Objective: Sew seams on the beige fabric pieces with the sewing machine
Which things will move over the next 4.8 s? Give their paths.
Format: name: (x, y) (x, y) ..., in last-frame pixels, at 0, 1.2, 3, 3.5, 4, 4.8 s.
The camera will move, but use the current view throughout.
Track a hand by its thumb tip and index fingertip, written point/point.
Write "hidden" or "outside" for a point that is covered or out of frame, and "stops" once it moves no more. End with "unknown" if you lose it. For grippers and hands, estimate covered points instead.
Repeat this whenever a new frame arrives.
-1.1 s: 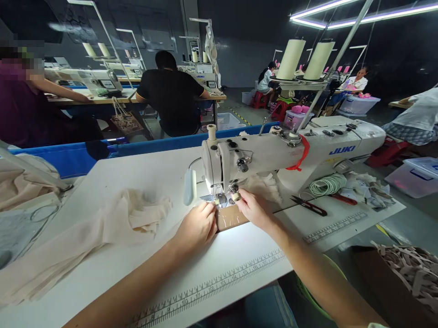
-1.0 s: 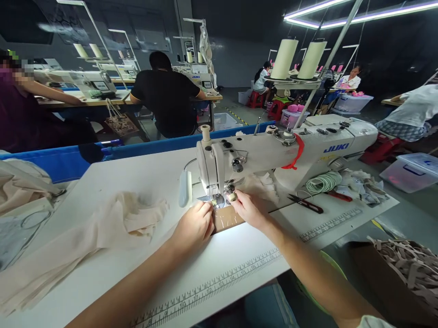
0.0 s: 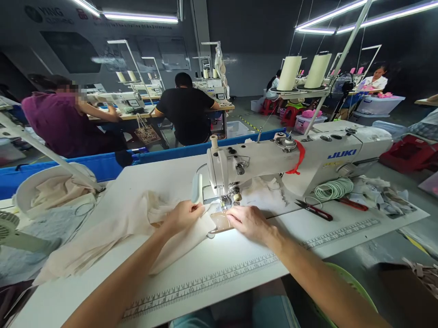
long beige fabric piece: (183, 241) (195, 257) (145, 300) (142, 243) stops
long beige fabric piece: hidden hidden hidden (184, 248) (194, 245) (196, 246)
left hand: (204, 209)/(197, 217) (198, 229)/(198, 239) (167, 245)/(166, 252) (213, 218)/(209, 222) (215, 216)/(212, 219) (214, 215)/(213, 220)
right hand: (229, 215)/(226, 222) (221, 219)/(221, 224) (230, 235)/(223, 236) (226, 233)/(222, 232) (232, 226)/(224, 227) (234, 224)/(225, 220)

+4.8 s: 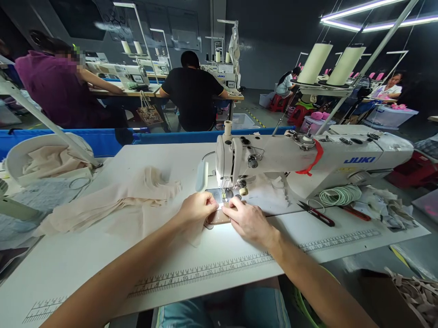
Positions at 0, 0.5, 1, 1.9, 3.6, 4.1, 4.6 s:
long beige fabric piece: (140, 223) (154, 225) (144, 225) (139, 224) outside hidden hidden
long beige fabric piece: (193, 233) (177, 233) (177, 224) (176, 222) outside hidden hidden
left hand: (215, 206)/(213, 210) (213, 223)/(224, 217) (215, 216)/(225, 208) (218, 214)/(225, 206) outside (165, 323)/outside (247, 326)/(258, 311)
right hand: (233, 216)/(224, 212) (232, 216)/(223, 211) (242, 205)/(233, 203) (236, 189)/(238, 200) outside (220, 316)/(219, 317) (278, 195)/(273, 196)

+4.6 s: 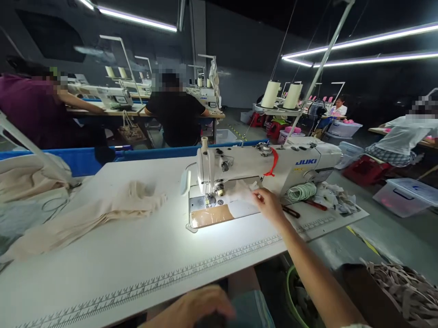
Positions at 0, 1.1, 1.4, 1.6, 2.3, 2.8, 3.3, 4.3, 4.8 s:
small beige fabric piece: (245, 191) (242, 190) (244, 192) (243, 191) (242, 194) (241, 192) (205, 217) stops
long beige fabric piece: hidden hidden hidden hidden hidden (94, 213) (112, 227) (163, 238) (163, 239)
left hand: (227, 306)/(237, 294) (234, 187)/(237, 192) (239, 189)/(239, 192) (239, 187)/(240, 192) (166, 217)/(166, 218) (137, 209)/(134, 211) (160, 212)/(157, 217) (199, 213)/(195, 218) (200, 213)/(196, 217)
right hand: (253, 196)/(250, 197) (249, 191)/(248, 192) (249, 193)/(248, 193) (248, 196)/(248, 196) (249, 193)/(249, 195) (249, 193)/(248, 195) (219, 220)/(212, 216) (209, 221)/(208, 220) (210, 219)/(206, 217)

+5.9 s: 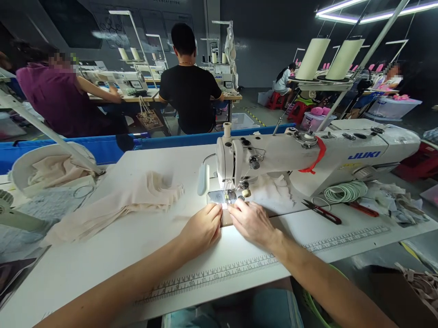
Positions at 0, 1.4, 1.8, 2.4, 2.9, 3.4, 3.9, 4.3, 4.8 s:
small beige fabric piece: (227, 209) (232, 201) (232, 201) (222, 214) (214, 218) (219, 216) (219, 217) (219, 219) (226, 213)
long beige fabric piece: (179, 230) (181, 222) (180, 223) (187, 239) (137, 263) (147, 232) stops
long beige fabric piece: hidden hidden hidden hidden hidden (132, 207) (163, 239) (195, 238) (197, 237)
left hand: (219, 222)/(225, 215) (222, 212)/(223, 214) (221, 208)/(225, 208) (214, 219)/(207, 230) (161, 219)/(160, 222) (144, 196)/(147, 198) (185, 212)/(182, 223) (220, 210)/(217, 213) (219, 208)/(215, 213)
right hand: (233, 214)/(229, 213) (239, 192)/(242, 201) (241, 194)/(244, 203) (221, 218)/(225, 210) (228, 211)/(228, 219) (238, 209)/(231, 209) unknown

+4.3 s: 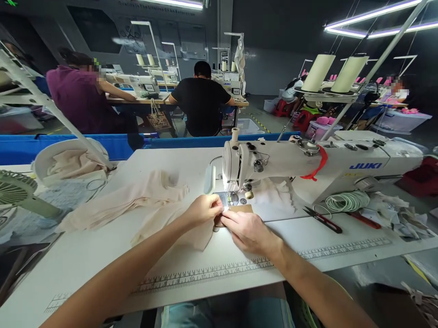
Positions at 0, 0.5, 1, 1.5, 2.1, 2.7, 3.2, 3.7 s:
small beige fabric piece: (222, 219) (229, 213) (227, 214) (228, 212) (232, 204) (233, 204) stops
long beige fabric piece: (198, 235) (199, 234) (201, 236) (189, 229) (183, 226) (184, 223) stops
left hand: (224, 210)/(220, 213) (222, 208)/(219, 212) (223, 208)/(220, 214) (223, 211)/(225, 215) (222, 219)/(228, 216) (225, 215)/(227, 215) stops
right hand: (232, 229)/(222, 223) (244, 214)/(237, 215) (242, 215)/(232, 212) (237, 218)/(232, 217) (248, 207)/(238, 204) (249, 207)/(238, 203) (242, 194)/(243, 203) (242, 194)/(245, 203)

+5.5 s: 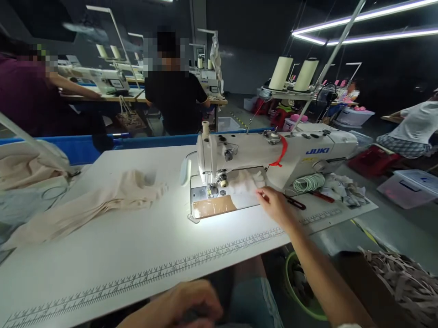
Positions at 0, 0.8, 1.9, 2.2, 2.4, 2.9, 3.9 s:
small beige fabric piece: (246, 190) (244, 190) (247, 186) (203, 212) (201, 210) (206, 207) (207, 203)
long beige fabric piece: hidden hidden (93, 204) (101, 215) (131, 233) (168, 229) (168, 231)
left hand: outside/(215, 323) (231, 193)/(231, 198) (137, 189)/(140, 192) (157, 203)/(159, 205) (181, 206)/(180, 211) (202, 202)/(199, 205) (203, 201)/(206, 203)
right hand: (258, 196)/(255, 199) (255, 190)/(254, 192) (255, 188)/(252, 188) (204, 229)/(199, 218) (197, 224)/(198, 215) (207, 215)/(209, 211) (212, 210)/(212, 211)

